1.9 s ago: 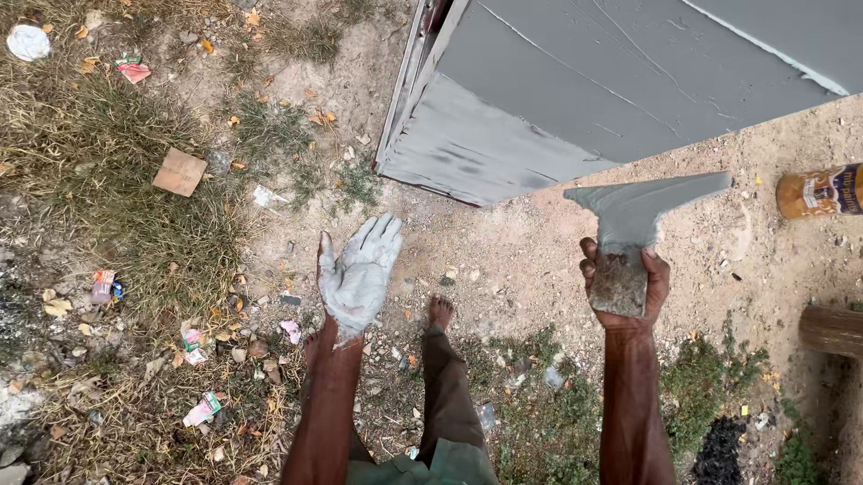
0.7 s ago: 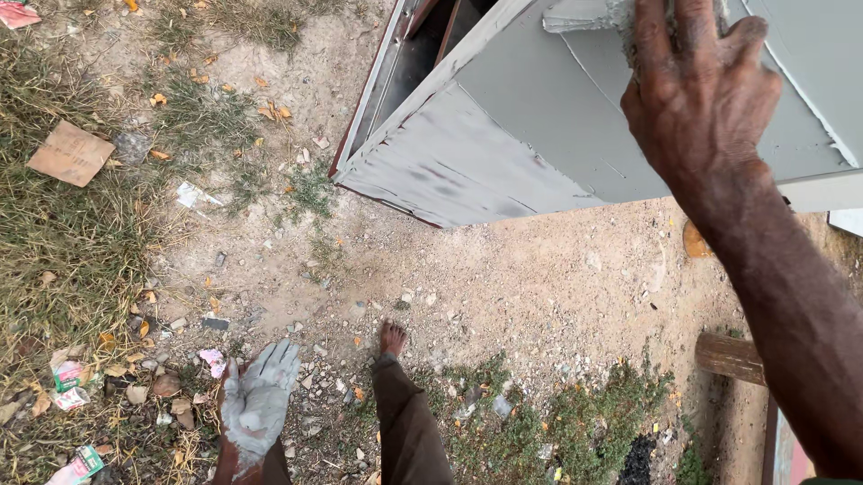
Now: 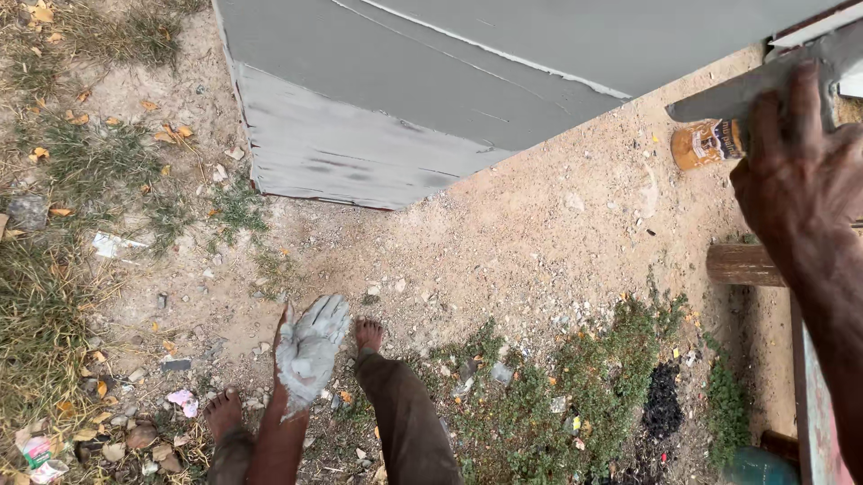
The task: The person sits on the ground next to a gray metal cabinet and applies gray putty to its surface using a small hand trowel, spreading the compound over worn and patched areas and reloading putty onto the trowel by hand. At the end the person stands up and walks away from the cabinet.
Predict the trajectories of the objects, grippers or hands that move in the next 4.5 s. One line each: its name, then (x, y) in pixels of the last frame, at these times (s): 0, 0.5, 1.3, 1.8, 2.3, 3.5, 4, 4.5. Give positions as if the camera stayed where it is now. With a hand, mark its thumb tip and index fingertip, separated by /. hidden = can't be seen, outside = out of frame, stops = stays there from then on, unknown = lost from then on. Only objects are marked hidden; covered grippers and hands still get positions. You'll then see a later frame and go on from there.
putty-covered hand trowel: (782, 89) (390, 300) (321, 375) (355, 92) (348, 89) (539, 179) (413, 261) (307, 315)
left hand: (283, 312)/(329, 295) (321, 256)/(387, 232) (319, 307)/(330, 296) (216, 380)/(218, 369) (240, 404)/(249, 385) (332, 327)/(338, 324) (385, 255)/(386, 248) (136, 293)/(228, 235)
right hand: (746, 161)/(756, 110) (415, 355)/(401, 293) (373, 359)/(312, 362) (404, 119)/(361, 84) (410, 117)/(357, 84) (534, 200)/(528, 182) (418, 305)/(422, 251) (326, 367)/(310, 306)

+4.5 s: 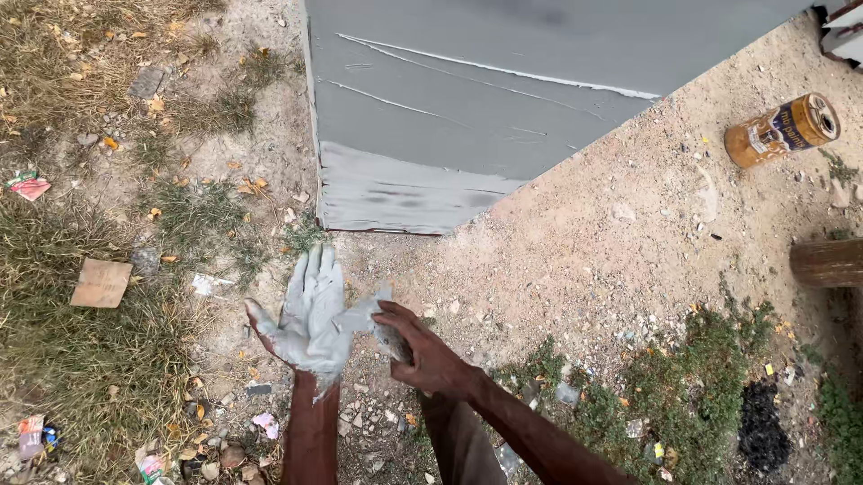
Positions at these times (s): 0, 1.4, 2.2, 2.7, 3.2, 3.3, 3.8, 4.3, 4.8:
putty-covered hand trowel: (375, 321) (401, 50) (572, 71) (643, 188) (398, 357) (393, 346) (449, 343) (438, 306) (381, 302)
left hand: (239, 306)/(305, 254) (241, 443)/(295, 409) (290, 382)/(334, 359) (415, 280)/(453, 278) (306, 326)/(346, 283) (268, 319)/(323, 277) (257, 331)/(326, 292) (229, 359)/(280, 319) (302, 295)/(333, 282)
right hand: (395, 368)/(377, 312) (442, 78)/(408, 45) (587, 129)/(568, 94) (648, 242)/(638, 189) (415, 402)/(399, 344) (415, 390)/(401, 340) (471, 365)/(446, 347) (449, 315)/(439, 305) (393, 308)/(381, 300)

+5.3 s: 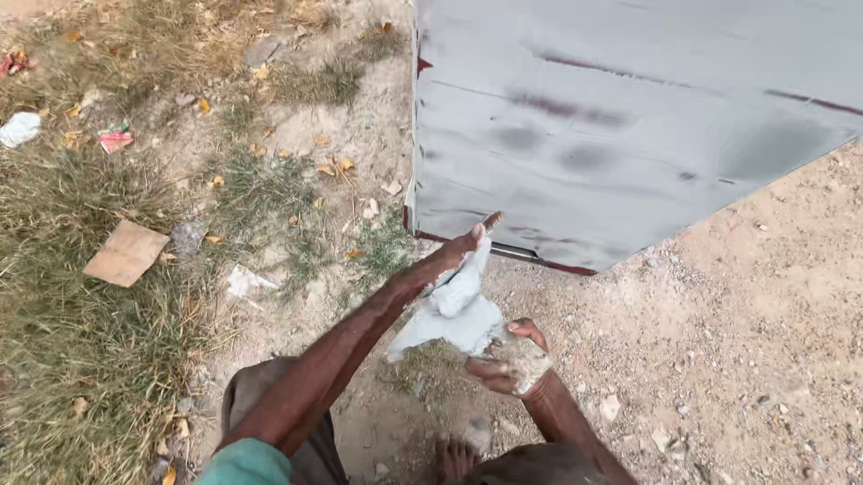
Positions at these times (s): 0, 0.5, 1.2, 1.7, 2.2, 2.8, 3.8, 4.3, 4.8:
putty-covered hand trowel: (472, 330) outside outside outside outside (862, 150) (512, 202) outside hidden
left hand: (480, 219)/(511, 244) (430, 266)/(449, 256) (430, 300)/(451, 300) (433, 289)/(446, 292) (422, 286)/(439, 271) (461, 249)/(477, 250) (310, 154)/(384, 141) (380, 95)/(402, 86) (442, 108)/(429, 108)
right hand: (515, 324)/(465, 318) (662, 81)/outside outside outside outside (804, 219)/(859, 154) (506, 241)/(495, 200) (834, 138)/outside unknown

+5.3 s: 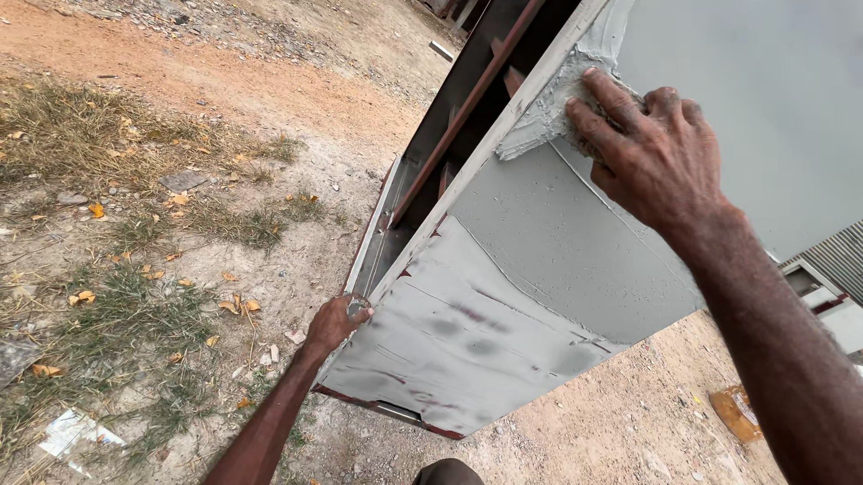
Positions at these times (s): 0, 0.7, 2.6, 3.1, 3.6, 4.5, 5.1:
putty-covered hand trowel: (569, 92) (715, 219) (462, 374) (472, 234) (470, 252) (601, 372) (450, 417)
left hand: (387, 304)/(373, 297) (363, 324)/(347, 302) (322, 407)/(328, 402) (303, 453)/(323, 445) (305, 471)/(317, 467) (261, 457)/(261, 462) (426, 350)/(470, 367)
right hand: (602, 163)/(571, 109) (737, 300)/(725, 248) (471, 407)/(462, 362) (503, 272)/(480, 251) (510, 290)/(488, 268) (591, 403)/(592, 379) (448, 472)/(468, 409)

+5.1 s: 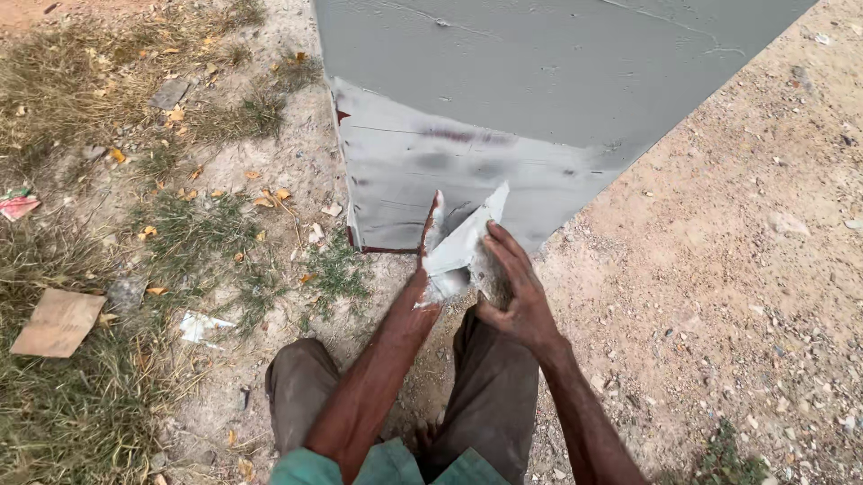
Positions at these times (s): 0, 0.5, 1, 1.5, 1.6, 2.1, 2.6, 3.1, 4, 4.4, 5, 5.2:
putty-covered hand trowel: (472, 249) (350, 279) (413, 279) (429, 272) (421, 263) (349, 298) (438, 262) (422, 107) hidden (370, 314) (391, 254) (365, 290)
left hand: (427, 188)/(489, 191) (153, 271)/(241, 193) (275, 255)/(359, 223) (195, 262)/(279, 226) (196, 258)/(267, 222) (177, 268)/(252, 216) (173, 294)/(269, 277) (233, 318)/(294, 296) (235, 249)/(295, 223) (247, 262)/(328, 250) (263, 216)/(353, 193) (298, 202)/(355, 179)
right hand: (484, 299)/(488, 237) (382, 334)/(355, 277) (453, 300)/(410, 278) (454, 292)/(428, 272) (432, 293)/(420, 256) (374, 351)/(352, 304) (440, 281)/(433, 244) (402, 172)/(400, 116) unknown

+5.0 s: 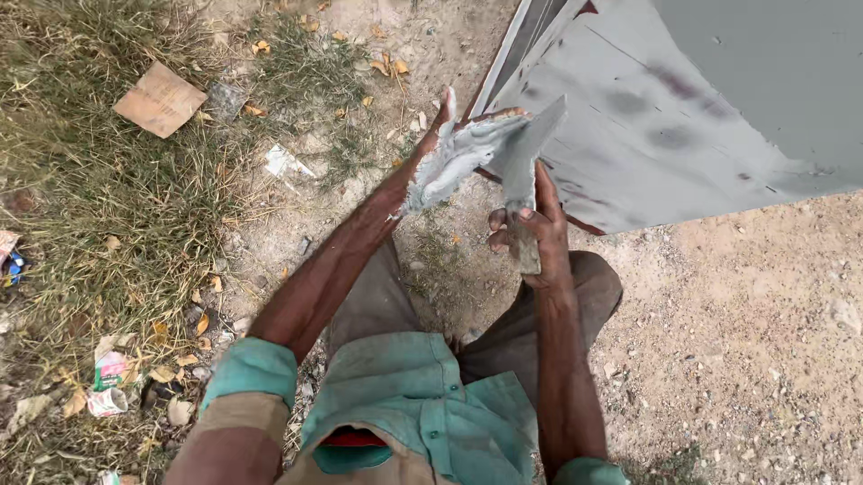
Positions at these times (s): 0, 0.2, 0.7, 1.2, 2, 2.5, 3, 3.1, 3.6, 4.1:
putty-covered hand trowel: (520, 182) (482, 205) (503, 185) (484, 199) outside outside outside outside (650, 190) (497, 214)
left hand: (442, 87)/(520, 104) (479, 89)/(520, 89) (375, 59)/(427, 66) (381, 60)/(428, 28) (445, 148)/(470, 145) (446, 165)/(468, 158) (476, 172)/(491, 171) (475, 169)/(494, 171) (595, 106)/(682, 137) (394, 94)/(467, 97)
right hand: (522, 214)/(530, 166) (502, 234)/(488, 190) (499, 230)/(493, 177) (485, 246)/(496, 193) outside outside outside outside (649, 260)/(677, 196) (488, 241)/(492, 201)

